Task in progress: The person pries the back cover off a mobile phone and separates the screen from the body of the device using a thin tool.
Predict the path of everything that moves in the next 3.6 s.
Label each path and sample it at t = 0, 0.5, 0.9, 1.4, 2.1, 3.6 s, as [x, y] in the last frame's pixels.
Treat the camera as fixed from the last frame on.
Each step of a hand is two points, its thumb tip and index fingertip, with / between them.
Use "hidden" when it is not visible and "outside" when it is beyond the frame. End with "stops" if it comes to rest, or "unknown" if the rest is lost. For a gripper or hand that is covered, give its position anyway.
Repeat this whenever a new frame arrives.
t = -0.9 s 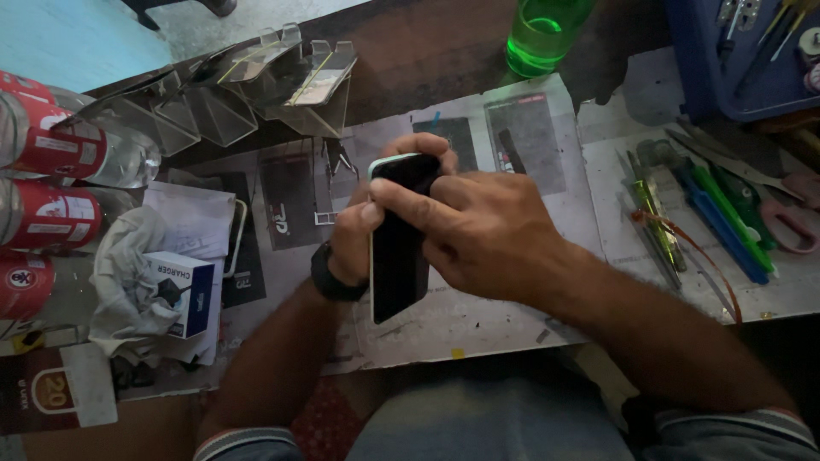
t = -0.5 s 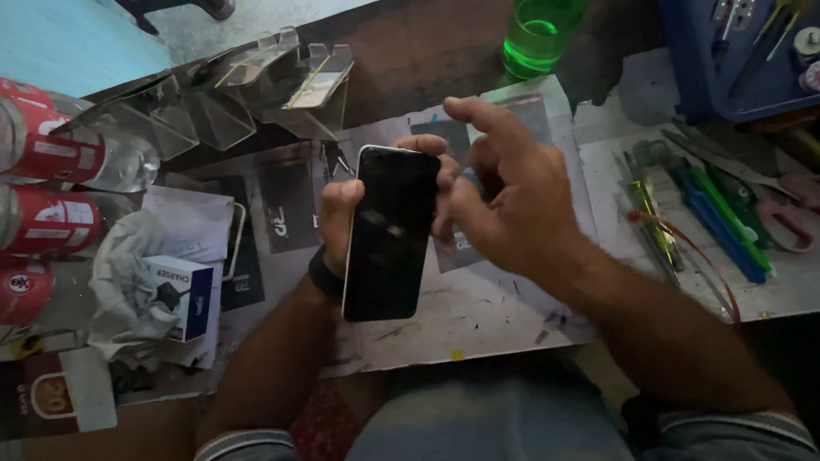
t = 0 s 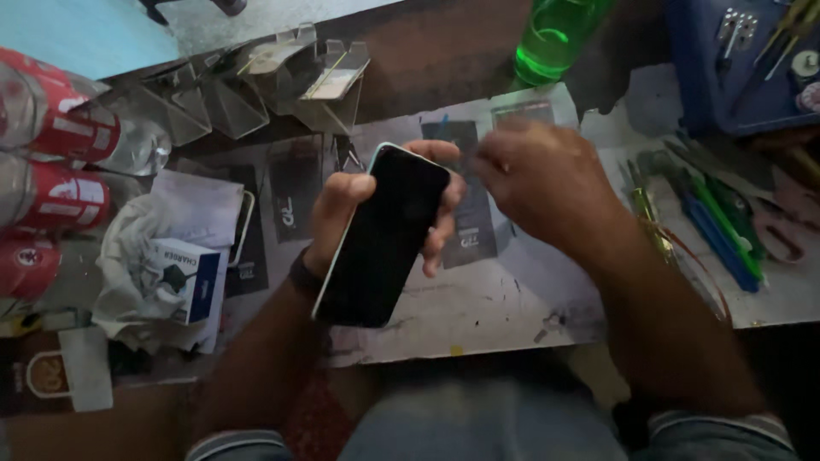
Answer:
black-screen smartphone with pale green edge: [382, 236] [312, 310] [323, 310] [336, 301] [359, 300] [360, 299]
left hand: [360, 180]/[445, 163] [311, 262]/[385, 264] [327, 250]/[395, 265] [334, 229]/[407, 249] [359, 229]/[433, 247] [360, 230]/[430, 244]
right hand: [476, 167]/[474, 163] [388, 268]/[363, 254] [387, 263]/[377, 257] [397, 235]/[387, 240] [397, 208]/[405, 239] [393, 219]/[398, 240]

